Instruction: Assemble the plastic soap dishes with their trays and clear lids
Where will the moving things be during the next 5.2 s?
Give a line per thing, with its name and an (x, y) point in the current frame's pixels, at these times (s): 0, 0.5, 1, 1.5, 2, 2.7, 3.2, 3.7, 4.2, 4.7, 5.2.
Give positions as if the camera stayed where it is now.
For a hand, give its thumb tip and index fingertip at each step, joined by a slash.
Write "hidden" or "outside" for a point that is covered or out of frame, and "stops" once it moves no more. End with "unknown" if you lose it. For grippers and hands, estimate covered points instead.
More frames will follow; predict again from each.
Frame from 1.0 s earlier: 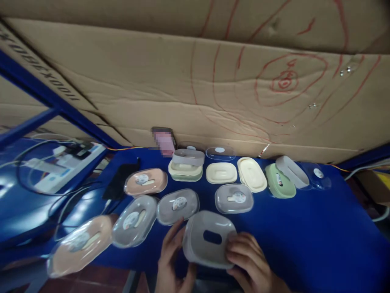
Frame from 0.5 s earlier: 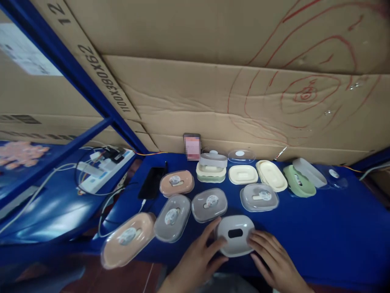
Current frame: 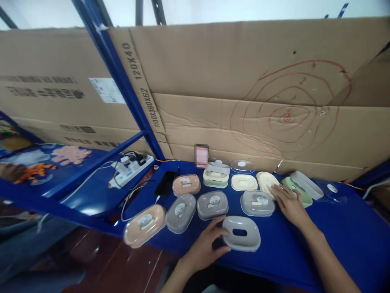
gray slotted soap dish: (241, 233) (244, 247) (235, 244) (242, 235) (243, 223) (244, 216) (243, 214) (241, 222) (239, 218) (237, 213) (241, 214)
cream soap dish tray: (268, 183) (273, 183) (248, 237) (241, 231) (243, 228) (244, 226) (243, 223) (241, 230) (238, 224) (238, 221) (241, 223)
clear lid with sticker: (243, 166) (243, 166) (243, 166) (243, 166) (243, 166) (243, 166) (243, 166) (243, 166) (242, 166) (250, 236) (244, 228)
left hand: (230, 254)/(231, 239) (230, 253)/(230, 239) (227, 253)/(225, 219) (229, 245)/(228, 217) (228, 245)/(230, 220) (235, 249)/(237, 233) (233, 243)/(236, 228) (232, 252)/(234, 238) (230, 243)/(230, 231) (229, 243)/(229, 221) (236, 251)/(236, 223)
right hand: (280, 197)/(273, 188) (278, 195)/(276, 190) (265, 271)/(259, 256) (253, 252)/(247, 239) (259, 250)/(251, 236) (262, 255)/(266, 228) (255, 249)/(245, 236) (275, 198)/(268, 187) (250, 169)/(249, 159) (268, 243)/(255, 240) (252, 250)/(247, 222)

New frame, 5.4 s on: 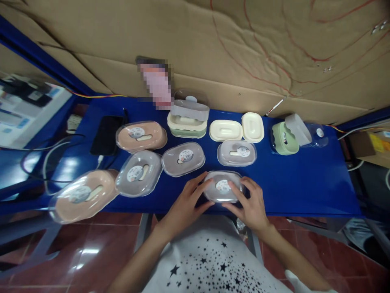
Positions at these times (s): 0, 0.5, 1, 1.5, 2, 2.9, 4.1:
gray slotted soap dish: (223, 186) (248, 187) (327, 172) stops
cream soap dish tray: (222, 186) (246, 187) (319, 169) stops
clear lid with sticker: (224, 186) (246, 186) (319, 167) hidden hidden (275, 154) (322, 169)
green slotted soap dish: (285, 138) (285, 138) (285, 138) (228, 187) (211, 192) (212, 189) (211, 196)
gray slotted soap dish: (298, 129) (298, 129) (298, 129) (298, 129) (297, 129) (281, 129) (281, 129)
left hand: (211, 202)/(213, 180) (212, 204)/(217, 183) (213, 204)/(220, 193) (217, 210)/(221, 194) (201, 207)/(204, 203) (206, 204)/(208, 198) (205, 217)/(207, 217)
right hand: (225, 201)/(229, 183) (244, 201)/(246, 186) (281, 157)/(294, 144) (246, 211)/(238, 206) (293, 148)/(297, 141) (298, 160)/(292, 157) (233, 135)/(230, 135)

